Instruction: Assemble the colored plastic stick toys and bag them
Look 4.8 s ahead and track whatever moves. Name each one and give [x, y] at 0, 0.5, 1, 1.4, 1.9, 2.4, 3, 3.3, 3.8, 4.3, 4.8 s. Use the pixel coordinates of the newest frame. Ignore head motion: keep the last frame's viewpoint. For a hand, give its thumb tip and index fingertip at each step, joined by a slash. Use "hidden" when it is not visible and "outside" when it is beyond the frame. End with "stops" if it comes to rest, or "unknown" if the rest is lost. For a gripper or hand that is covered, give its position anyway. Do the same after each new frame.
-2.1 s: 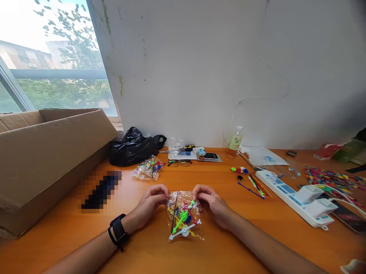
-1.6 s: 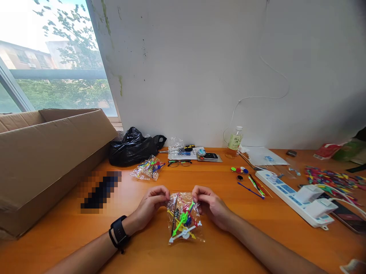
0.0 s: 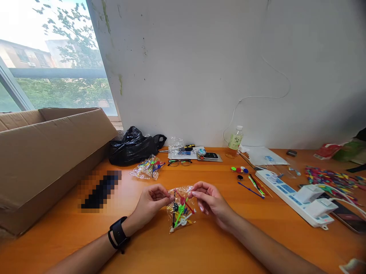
clear bag filled with colored toys: [181, 209] [179, 205] [181, 209] [184, 207] [181, 208] [178, 203] [153, 165] [149, 167] stops
empty clear plastic bag: [176, 145] [176, 145] [176, 145] [176, 145] [176, 145] [176, 145] [176, 145] [176, 145] [176, 145] [179, 157] [182, 171]
left hand: [176, 198]/[169, 199] [174, 194]/[167, 194] [173, 194]/[171, 189] [181, 225]/[189, 196] [181, 225]/[189, 196] [176, 211]/[185, 200] [143, 176]/[155, 166] [167, 198]/[178, 189] [177, 212]/[186, 196] [176, 212]/[185, 196] [164, 186]/[168, 181]
right hand: [192, 192]/[194, 192] [190, 194]/[194, 197] [189, 196]/[194, 188] [192, 196]/[187, 190] [189, 208]/[186, 203] [192, 197]/[202, 208] [189, 216]/[199, 223] [189, 215]/[195, 221] [180, 167]/[178, 162] unknown

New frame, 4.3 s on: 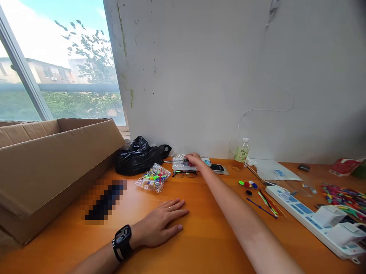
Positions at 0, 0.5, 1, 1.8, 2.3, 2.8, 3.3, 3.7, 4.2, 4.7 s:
empty clear plastic bag: [185, 170] [189, 184] [192, 215] [195, 223] [200, 230] [200, 258] [205, 262] [208, 272] [206, 265] [203, 263]
left hand: [182, 230]/[191, 212] [170, 200]/[173, 194] [201, 272]/[211, 227] [180, 207]/[178, 209] [183, 208]/[172, 211] [190, 219]/[184, 225] [189, 221]/[185, 212] [196, 235]/[195, 220] [194, 235]/[190, 230] [193, 236]/[189, 231]

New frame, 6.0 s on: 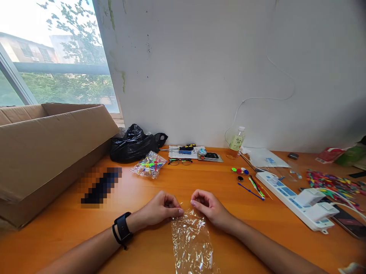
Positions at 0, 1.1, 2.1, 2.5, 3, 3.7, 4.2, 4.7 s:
empty clear plastic bag: [192, 241] [197, 229] [189, 217] [188, 217] [187, 215] [183, 189] [180, 212] [181, 229]
left hand: [189, 213]/[179, 217] [182, 193]/[173, 203] [187, 222]/[195, 195] [187, 231]/[190, 194] [184, 237]/[186, 193] [181, 208]/[183, 210] [177, 193]/[172, 199] [184, 201]/[177, 209]
right hand: [190, 201]/[195, 205] [195, 196]/[195, 188] [191, 212]/[187, 187] [192, 223]/[183, 197] [194, 237]/[186, 196] [193, 216]/[191, 204] [201, 197]/[197, 201] [193, 199]/[196, 203]

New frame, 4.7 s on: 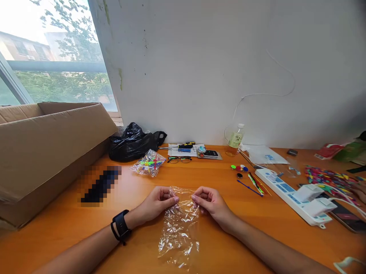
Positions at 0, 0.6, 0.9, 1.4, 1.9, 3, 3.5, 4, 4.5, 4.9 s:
empty clear plastic bag: [181, 226] [175, 230] [177, 228] [175, 225] [170, 237] [207, 172] [205, 170] stops
green plastic disc: [233, 167] [233, 167] [233, 167] [233, 167] [233, 167] [233, 167] [233, 167] [233, 167] [232, 169] [224, 176]
blue plastic stick: [250, 188] [250, 188] [250, 188] [250, 188] [250, 188] [250, 188] hidden hidden hidden [240, 201]
left hand: [183, 199]/[176, 206] [181, 192]/[174, 200] [180, 189]/[176, 197] [177, 188]/[173, 190] [182, 197]/[178, 198] [176, 191]/[176, 191] [178, 192]/[178, 195] [179, 193]/[177, 199] [180, 194]/[174, 203] [180, 195]/[174, 205]
right hand: [192, 197]/[196, 200] [193, 195]/[194, 199] [194, 193]/[196, 197] [194, 192]/[197, 199] [191, 206]/[189, 195] [208, 181]/[209, 172] [229, 165]/[227, 162] [229, 166]/[228, 160] [230, 174]/[230, 169] [224, 177]/[225, 178]

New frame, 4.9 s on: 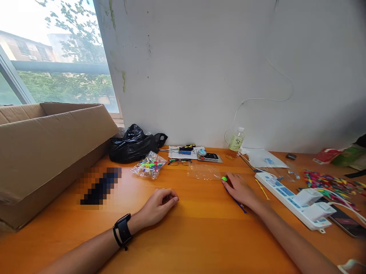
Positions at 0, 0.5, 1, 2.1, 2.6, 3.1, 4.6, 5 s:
green plastic disc: [224, 179] [210, 195] [207, 197] [182, 190] [183, 192] stops
white plastic disc: [243, 170] [243, 170] [243, 170] [181, 201] [184, 200] [184, 200] [191, 192] [196, 184]
red plastic disc: [239, 172] [239, 172] [239, 172] [188, 221] stops
blue plastic disc: [246, 173] [246, 173] [246, 173] [178, 195] [180, 196] hidden [172, 189] [173, 192]
black plastic disc: [240, 179] [240, 179] [240, 179] [189, 206] [194, 207] stops
yellow plastic disc: hidden hidden [227, 204] [182, 211] [186, 199] stops
blue plastic stick: [240, 205] [237, 208] [234, 212] [185, 225] [188, 206] stops
white plastic stick: hidden hidden [252, 214] [195, 225] [205, 227] stops
green plastic stick: [254, 185] [254, 185] [254, 185] [197, 221] [210, 217] stops
yellow plastic stick: [262, 190] [262, 190] hidden [190, 200] [195, 197] stops
left hand: [181, 198]/[175, 207] [181, 199]/[177, 206] [180, 199]/[177, 207] [181, 202]/[186, 189] [181, 202]/[186, 191] [185, 200]/[189, 193] [180, 190]/[183, 193] [183, 192]/[184, 196]
right hand: [224, 180]/[225, 181] [212, 197]/[214, 198] [251, 196]/[247, 185] [195, 214]/[191, 192] [238, 199]/[243, 187] [188, 236]/[184, 189] [190, 191]/[188, 191] [195, 186]/[194, 184]

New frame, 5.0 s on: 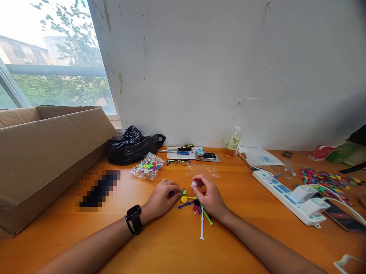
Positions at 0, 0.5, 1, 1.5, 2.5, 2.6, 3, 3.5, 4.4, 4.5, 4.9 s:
green plastic disc: [184, 192] [178, 187] stops
red plastic disc: [197, 210] [197, 210] [197, 210] [197, 210] [172, 195] [172, 193] [171, 178] [178, 179] [187, 188] stops
black plastic disc: [197, 202] hidden hidden hidden [191, 198] [191, 198] [198, 187] [204, 181] hidden hidden hidden
yellow plastic disc: [184, 199] [184, 199] [170, 181] [170, 183] hidden hidden hidden hidden hidden hidden hidden
left hand: [181, 193]/[182, 196] [181, 193]/[183, 188] [173, 183]/[176, 180] [175, 184]/[178, 184] [182, 193]/[177, 197] [182, 191]/[175, 196] [173, 180]/[173, 181] [179, 184]/[179, 184] [183, 193]/[187, 189] stops
right hand: [193, 186]/[192, 184] [193, 207]/[201, 206] [190, 210]/[192, 215] [191, 191]/[187, 194] [193, 201]/[189, 200] [191, 201]/[188, 201] [196, 189]/[193, 190] [204, 183]/[202, 185] [189, 193]/[186, 190] [190, 190]/[188, 189] [192, 188]/[191, 190]

